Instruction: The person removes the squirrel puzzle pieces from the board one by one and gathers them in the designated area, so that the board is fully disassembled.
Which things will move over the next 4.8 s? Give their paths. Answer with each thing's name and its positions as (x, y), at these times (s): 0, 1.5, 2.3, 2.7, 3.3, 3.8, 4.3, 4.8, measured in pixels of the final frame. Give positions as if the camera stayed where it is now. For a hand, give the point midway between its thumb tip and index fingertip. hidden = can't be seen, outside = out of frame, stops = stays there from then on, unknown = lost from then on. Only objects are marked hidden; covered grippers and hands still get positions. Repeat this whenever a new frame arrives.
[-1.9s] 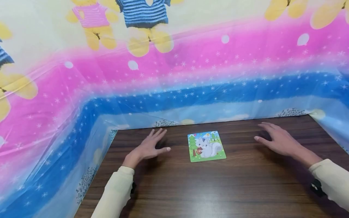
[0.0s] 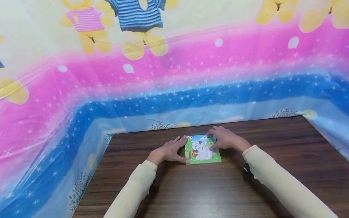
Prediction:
green and blue corner puzzle piece: (209, 139) (210, 139) (209, 138) (208, 137) (214, 134) (240, 135) (250, 136) (249, 136)
right hand: (203, 141) (203, 141) (203, 138) (203, 136) (208, 131) (233, 131) (243, 133) (242, 133)

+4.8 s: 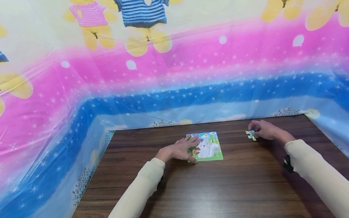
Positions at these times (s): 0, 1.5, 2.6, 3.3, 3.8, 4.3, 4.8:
right hand: (244, 131) (197, 138) stops

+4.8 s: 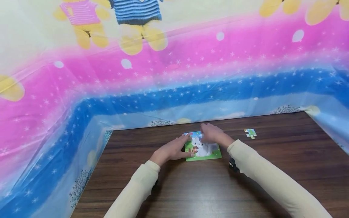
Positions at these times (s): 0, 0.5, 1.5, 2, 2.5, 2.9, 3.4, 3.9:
blue sky edge puzzle piece: (198, 135) (198, 135) (197, 135) (197, 135) (208, 130) (228, 130) (236, 132) (236, 134)
right hand: (197, 135) (196, 134) (196, 132) (196, 132) (205, 127) (224, 126) (232, 129) (232, 130)

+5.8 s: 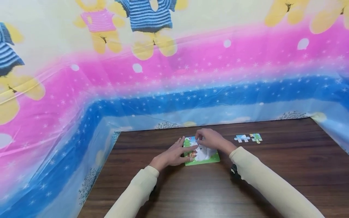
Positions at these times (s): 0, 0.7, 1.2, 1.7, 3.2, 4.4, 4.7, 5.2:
green treetop corner puzzle piece: (189, 141) (188, 142) (189, 142) (188, 142) (188, 140) (226, 136) stops
right hand: (192, 140) (185, 141) (185, 142) (185, 142) (185, 138) (220, 133) stops

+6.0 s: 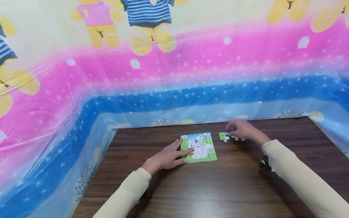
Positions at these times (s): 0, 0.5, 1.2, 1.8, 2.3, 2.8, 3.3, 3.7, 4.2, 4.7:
white and green puzzle piece: (207, 145) (207, 145) (207, 145) (207, 145) (207, 145) (207, 144) (207, 144) (212, 139) (241, 140) (259, 148)
right hand: (222, 131) (213, 140) (201, 145) (201, 144) (202, 143) (202, 144) (201, 142) (207, 137) (237, 138) (252, 145)

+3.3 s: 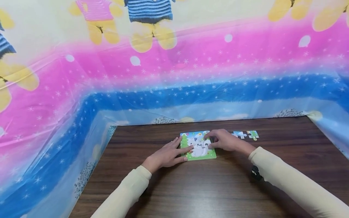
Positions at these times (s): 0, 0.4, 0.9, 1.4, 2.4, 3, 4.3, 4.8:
white and green puzzle piece: (207, 142) (212, 138) (241, 139) (258, 146) stops
right hand: (201, 141) (207, 135) (236, 137) (252, 144) (244, 141) (206, 140) (193, 143) (193, 142)

